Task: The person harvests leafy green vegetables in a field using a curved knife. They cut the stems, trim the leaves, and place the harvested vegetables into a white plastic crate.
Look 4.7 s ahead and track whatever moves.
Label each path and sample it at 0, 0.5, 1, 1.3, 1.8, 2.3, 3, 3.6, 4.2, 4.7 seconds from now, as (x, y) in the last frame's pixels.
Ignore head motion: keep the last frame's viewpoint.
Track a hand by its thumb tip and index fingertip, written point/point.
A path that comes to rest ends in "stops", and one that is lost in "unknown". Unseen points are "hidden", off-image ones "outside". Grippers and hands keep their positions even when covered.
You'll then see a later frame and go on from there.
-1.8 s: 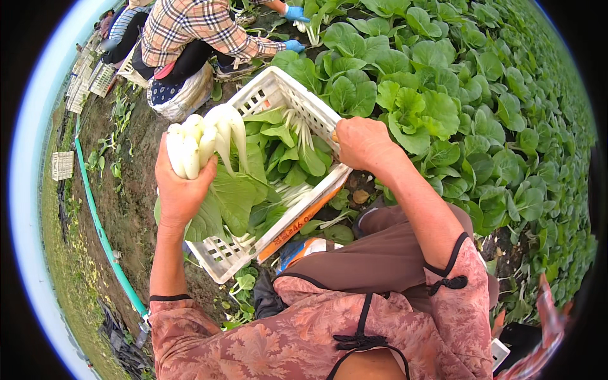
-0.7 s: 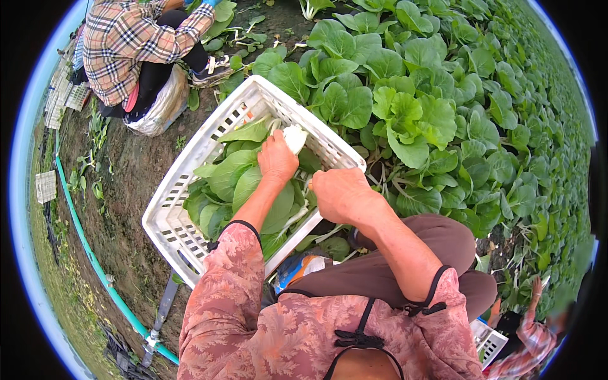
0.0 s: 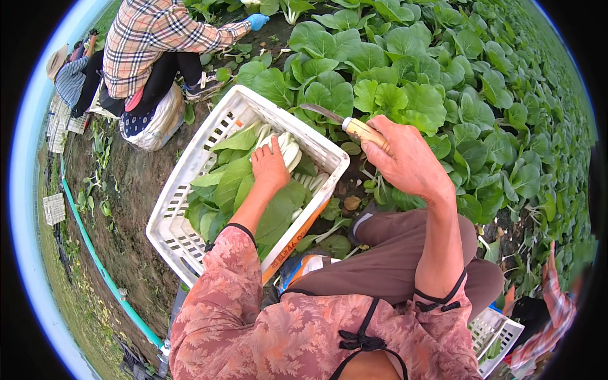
curved knife with wooden handle: (346, 123) (341, 110) (529, 194) (510, 293) hidden hidden (462, 261) (464, 233) (460, 235) (459, 232)
bunch of bok choy: (264, 180) (261, 178) (269, 178) (268, 177) (265, 172) (260, 167) hidden hidden hidden hidden
bunch of bok choy: hidden hidden hidden hidden hidden hidden (510, 208) (475, 188) (472, 193) (472, 195)
left hand: (285, 171)/(271, 136) (285, 166)/(273, 141) (266, 162)/(251, 151) (267, 155)/(259, 149) (295, 185)/(285, 151) (271, 192)/(275, 158) (483, 243)/(485, 241) (467, 205)/(468, 202) (469, 206)/(472, 207) (468, 211)/(469, 210)
right hand: (368, 144)/(378, 140) (360, 135)/(368, 130) (532, 214)/(527, 207) (509, 303)/(506, 302) (472, 305)/(468, 299) (467, 292)/(464, 282) (461, 267)/(451, 272) (464, 233)/(457, 239) (459, 235)/(454, 239) (457, 232)/(452, 237)

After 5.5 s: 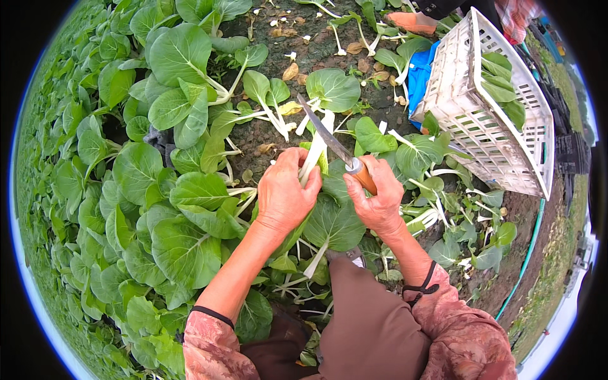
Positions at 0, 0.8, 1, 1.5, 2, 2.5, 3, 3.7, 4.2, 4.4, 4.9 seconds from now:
curved knife with wooden handle: (348, 160) (352, 171) (348, 186) (357, 129) (298, 122) (334, 130) (290, 195) (292, 220) (282, 122) (265, 115) (247, 148)
bunch of bok choy: (306, 171) (299, 185) (302, 196) (292, 174) (293, 205) (306, 231) (212, 223) (215, 249) (224, 228) (220, 228) (227, 221)
left hand: (312, 171)/(304, 159) (305, 190)/(305, 184) (311, 195)/(308, 197) (292, 172)/(290, 165) (274, 169)/(284, 148) (336, 200)/(331, 198) (238, 218)/(239, 206) (234, 241)/(236, 232) (232, 218)/(243, 202) (243, 199)/(244, 189) (251, 193)/(245, 178)
right hand: (346, 177)/(361, 160) (346, 182)/(356, 169) (343, 192)/(352, 183) (354, 156)/(348, 144) (283, 153)/(291, 143) (339, 141)/(329, 153) (298, 198)/(303, 211) (294, 220)/(305, 226) (288, 152)/(269, 131) (265, 140)/(260, 134) (255, 172)/(258, 163)

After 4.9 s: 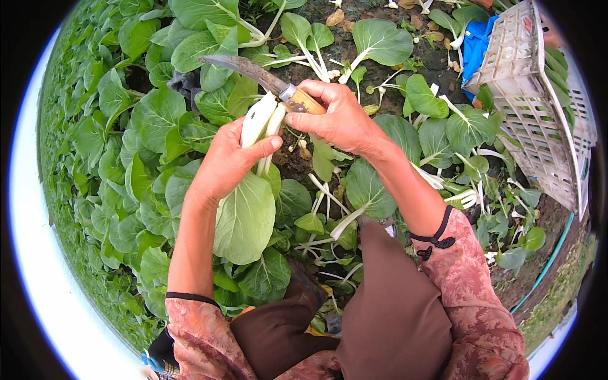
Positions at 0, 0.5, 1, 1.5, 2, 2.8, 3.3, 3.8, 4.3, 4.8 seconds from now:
curved knife with wooden handle: (281, 90) (317, 123) (286, 169) (281, 172) (292, 119) (222, 68) (163, 81) (192, 77) (304, 180) (311, 193)
bunch of bok choy: (252, 171) (232, 131) (220, 214) (220, 216) (205, 199) (170, 178) (151, 187) (153, 182) (229, 221) (231, 231)
left hand: (282, 142)/(277, 124) (236, 114)/(225, 98) (232, 205)/(229, 194) (235, 207)/(233, 197) (217, 186)/(210, 177) (189, 164)/(191, 139) (156, 167)/(158, 136) (138, 157)/(129, 131) (250, 214)/(254, 195) (247, 230)/(249, 220)
right hand: (289, 118)/(293, 108) (315, 143)/(325, 142) (290, 171)/(308, 181) (284, 175)/(300, 183) (287, 140)/(296, 141) (200, 110)/(212, 96) (158, 137)/(180, 106) (184, 114)/(210, 110) (306, 187)/(320, 190) (311, 192)/(329, 192)

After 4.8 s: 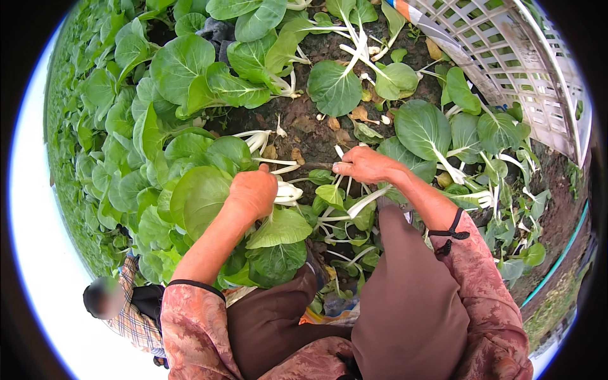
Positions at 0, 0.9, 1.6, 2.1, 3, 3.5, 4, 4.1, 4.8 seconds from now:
curved knife with wooden handle: (333, 167) (300, 138) (296, 158) (249, 81) outside outside (144, 352) (144, 354) hidden
bunch of bok choy: (242, 198) (218, 193) (214, 196) (186, 218) outside outside (260, 313) stops
left hand: (260, 199)/(263, 187) (232, 187)/(234, 170) (228, 194)/(230, 177) (196, 208)/(185, 178) outside outside (256, 301)/(246, 301) (258, 296)/(249, 298) (284, 308)/(269, 300)
right hand: (334, 166)/(351, 169) (302, 143)/(316, 151) (297, 161)/(312, 172) (242, 153)/(246, 102) outside outside/(167, 378) (162, 353)/(159, 347) (162, 354)/(160, 349) (166, 346)/(163, 327)

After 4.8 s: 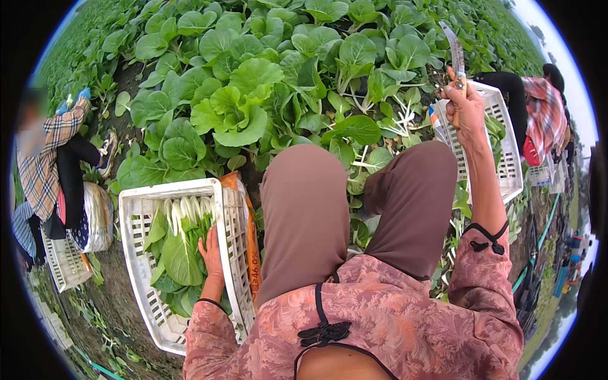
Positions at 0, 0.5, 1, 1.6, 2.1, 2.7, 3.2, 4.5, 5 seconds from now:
curved knife with wooden handle: (460, 76) (405, 158) (370, 151) (343, 159) (336, 159) (362, 93) (348, 123) (331, 142) (374, 91)
bunch of bok choy: hidden (338, 155) (314, 145) (304, 155) (297, 163) (357, 124) (348, 42) (283, 131) (320, 94)
left hand: (228, 247)/(221, 229) (209, 131)/(207, 127) (314, 152)/(314, 150) (310, 163)/(302, 154) (306, 168)/(301, 162) (356, 113)/(355, 123) (359, 43)/(351, 34) (289, 140)/(297, 128) (330, 96)/(328, 91)
right hand: (447, 88)/(448, 88) (411, 158)/(406, 172) (374, 154)/(376, 162) (345, 161)/(348, 167) (340, 162)/(343, 167) (356, 103)/(356, 104) (351, 127)/(348, 135) (332, 145)/(335, 153) (368, 99)/(367, 99)

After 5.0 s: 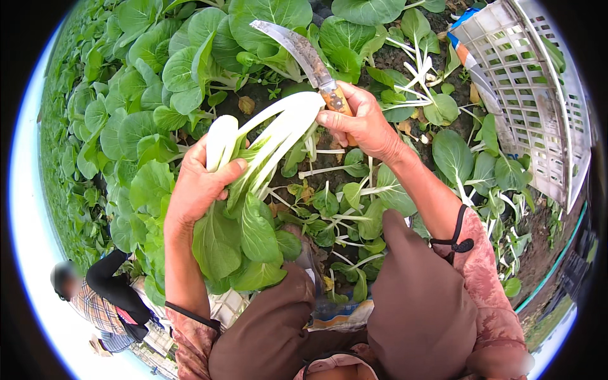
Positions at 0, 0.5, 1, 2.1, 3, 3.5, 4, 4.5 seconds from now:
curved knife with wooden handle: (325, 84) (373, 62) (335, 93) (307, 169) (315, 117) (298, 116) (304, 106) (300, 176)
bunch of bok choy: (223, 190) (249, 181) (240, 195) (248, 203) (252, 201) (277, 203) (293, 201) (146, 182)
left hand: (246, 164)/(243, 142) (268, 162)/(263, 146) (273, 162)/(267, 130) (269, 208)/(261, 186) (272, 198)/(280, 167) (289, 180)/(283, 154) (305, 184)/(294, 152) (163, 175)/(150, 146)
right hand: (317, 116)/(321, 106) (354, 86)/(368, 83) (306, 130)/(311, 115) (310, 181)/(322, 173) (301, 145)/(303, 131) (278, 152)/(291, 142) (279, 138)/(289, 137) (302, 193)/(312, 184)

